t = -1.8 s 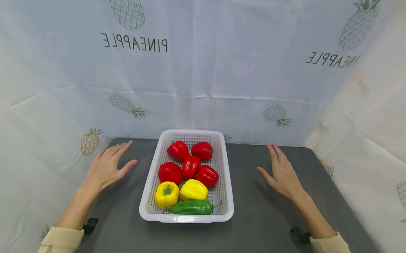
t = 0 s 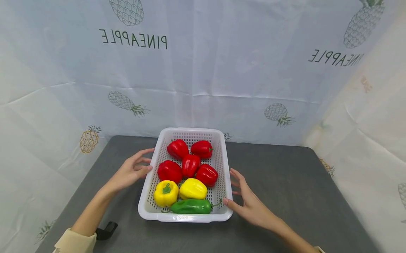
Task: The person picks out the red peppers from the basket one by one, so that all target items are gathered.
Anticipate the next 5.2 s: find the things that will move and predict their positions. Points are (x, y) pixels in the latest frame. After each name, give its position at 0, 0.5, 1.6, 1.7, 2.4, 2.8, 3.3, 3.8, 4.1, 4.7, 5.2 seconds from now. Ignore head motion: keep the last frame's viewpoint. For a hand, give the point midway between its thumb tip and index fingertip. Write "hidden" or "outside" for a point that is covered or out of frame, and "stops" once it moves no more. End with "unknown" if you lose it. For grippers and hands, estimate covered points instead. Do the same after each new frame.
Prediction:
red bell pepper: (178, 149) (178, 149) (178, 149) (178, 149) (178, 149) (178, 149) (178, 149) (178, 149) (178, 149) (178, 149) (160, 161)
left hand: (151, 160) (152, 161) (151, 178) (151, 179) stops
right hand: (226, 186) (223, 191) (230, 182) (230, 181) (231, 176) (229, 172) (214, 156) (184, 153) (173, 157) (164, 154) (161, 158)

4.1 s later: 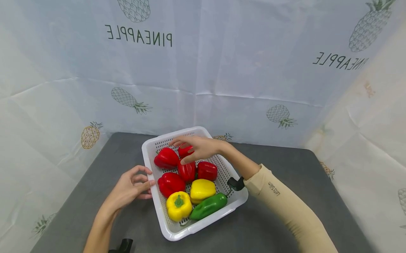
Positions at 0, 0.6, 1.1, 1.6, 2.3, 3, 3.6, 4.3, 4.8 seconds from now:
red bell pepper: (166, 158) (166, 158) (166, 158) (165, 158) (165, 158) (165, 159) (165, 160) (165, 159) (168, 150)
right hand: (174, 155) (166, 152) (162, 156) (161, 156) (161, 157) (162, 158) (161, 159) (161, 156) (165, 148)

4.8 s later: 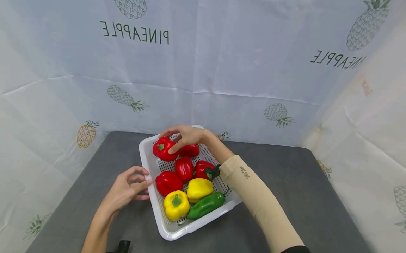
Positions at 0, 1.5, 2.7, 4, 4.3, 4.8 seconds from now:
red bell pepper: (165, 149) (215, 135) (245, 141) (248, 149) stops
right hand: (163, 147) (218, 131) (249, 138) (253, 143) (253, 141) (251, 143)

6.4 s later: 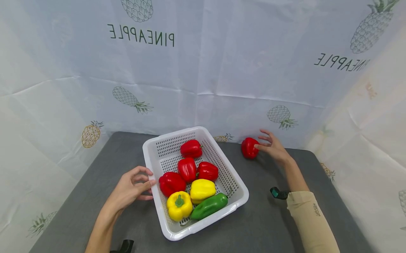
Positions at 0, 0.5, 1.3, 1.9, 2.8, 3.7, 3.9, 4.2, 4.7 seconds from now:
right hand: (259, 137) (255, 130) (228, 119) (202, 126) (187, 143) (185, 148) (186, 149) (186, 150) (185, 146)

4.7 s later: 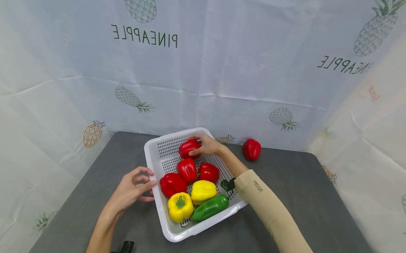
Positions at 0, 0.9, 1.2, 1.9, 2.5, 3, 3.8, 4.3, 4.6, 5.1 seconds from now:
red bell pepper: (190, 149) (196, 140) (203, 137) (221, 133) (245, 133) (262, 139) (273, 148) (273, 153) stops
right hand: (187, 147) (195, 138) (203, 134) (223, 130) (248, 131) (265, 137) (276, 147) (275, 152) (274, 154) (271, 153)

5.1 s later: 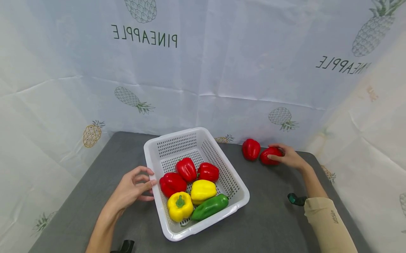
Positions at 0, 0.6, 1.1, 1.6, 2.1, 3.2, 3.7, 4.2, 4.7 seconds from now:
right hand: (270, 152) (273, 152) (272, 151) (272, 150) (271, 149) (267, 141) (257, 135) (240, 131) (220, 131)

